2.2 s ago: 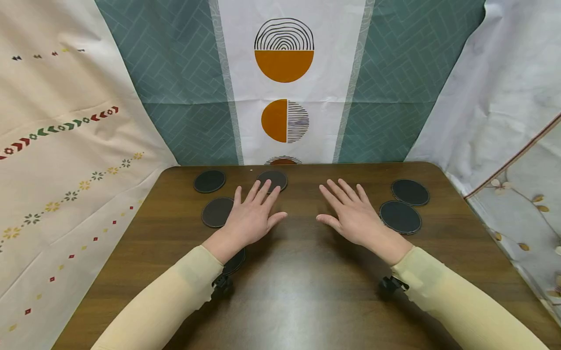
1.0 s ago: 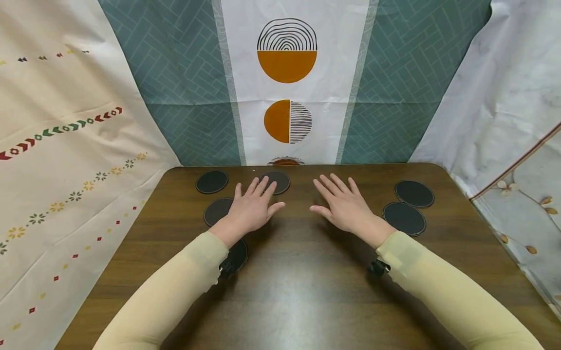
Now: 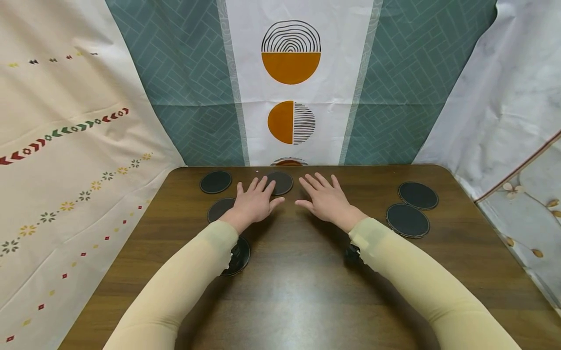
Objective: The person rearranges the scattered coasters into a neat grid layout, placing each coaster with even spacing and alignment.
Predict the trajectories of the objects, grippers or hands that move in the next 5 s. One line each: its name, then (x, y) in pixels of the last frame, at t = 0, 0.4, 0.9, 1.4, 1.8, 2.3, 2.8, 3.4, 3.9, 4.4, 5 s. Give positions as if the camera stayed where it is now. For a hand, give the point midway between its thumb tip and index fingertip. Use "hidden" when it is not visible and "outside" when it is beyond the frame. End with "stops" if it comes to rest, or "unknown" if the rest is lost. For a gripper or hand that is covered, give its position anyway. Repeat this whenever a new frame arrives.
round dark brown coaster: (277, 183) (277, 183) (277, 183) (278, 183) (283, 185) (292, 189) (300, 194) (311, 204) (319, 212) (326, 218) (325, 217)

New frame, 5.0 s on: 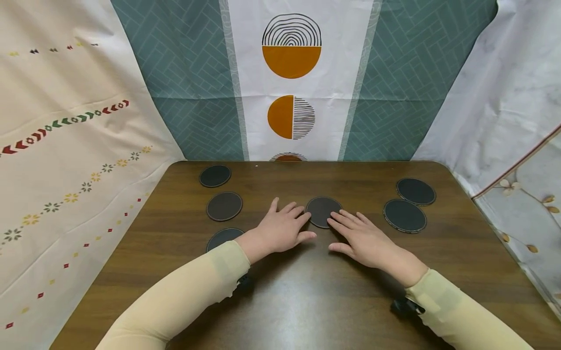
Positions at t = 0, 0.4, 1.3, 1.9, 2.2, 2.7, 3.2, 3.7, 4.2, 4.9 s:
round dark brown coaster: (224, 206) (224, 206) (224, 206) (224, 206) (224, 206) (225, 205) (238, 205) (261, 203) (272, 201) (287, 203)

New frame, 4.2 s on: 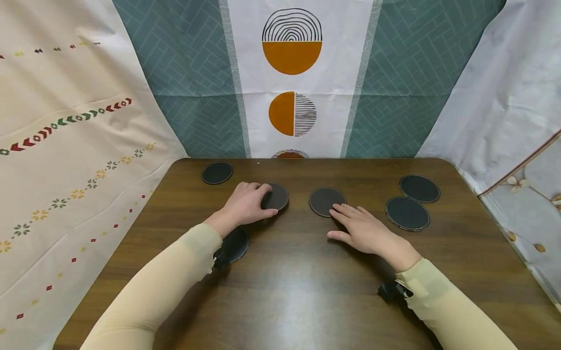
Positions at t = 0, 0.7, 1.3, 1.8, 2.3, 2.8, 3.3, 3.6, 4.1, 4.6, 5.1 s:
round dark brown coaster: (273, 198) (288, 200) stops
left hand: (271, 201) (287, 203) (291, 205) (292, 205) (292, 205) (290, 196) (263, 181) (249, 179) (229, 176) (222, 174) (218, 175)

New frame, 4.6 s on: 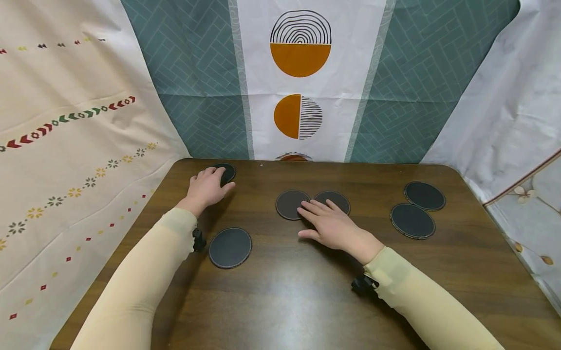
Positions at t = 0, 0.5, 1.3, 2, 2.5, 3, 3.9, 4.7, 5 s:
round black coaster: (221, 174) (221, 174) (222, 174) (222, 174) (223, 173) (224, 176) (233, 180) (263, 193) (260, 197)
left hand: (225, 176) (221, 177) (219, 175) (219, 174) (220, 173) (222, 174) (233, 175) (263, 192) (262, 196)

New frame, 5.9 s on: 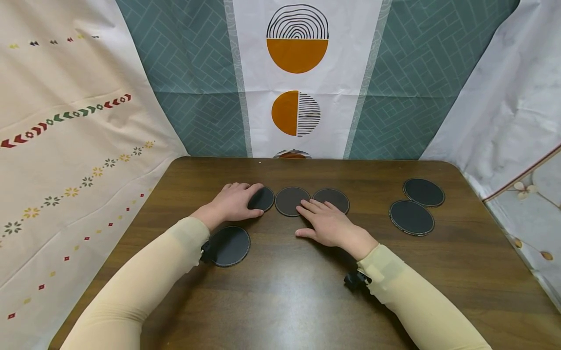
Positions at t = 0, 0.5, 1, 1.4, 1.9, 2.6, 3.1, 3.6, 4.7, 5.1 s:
round black coaster: (229, 246) (229, 246) (229, 246) (229, 246) (229, 246) (229, 246) (229, 246) (229, 246) (248, 240) (250, 238)
left hand: (259, 199) (259, 199) (260, 198) (260, 197) (248, 204) (232, 237) (230, 248) (225, 251) (246, 243) (249, 239)

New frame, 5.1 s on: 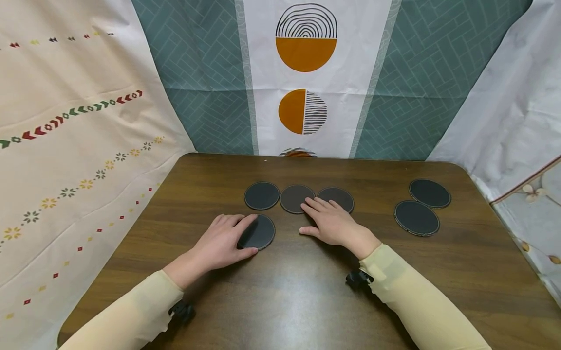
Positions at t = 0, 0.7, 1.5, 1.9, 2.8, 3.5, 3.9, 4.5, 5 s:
left hand: (254, 234) (253, 232) (251, 234) (253, 224) (262, 215) unknown

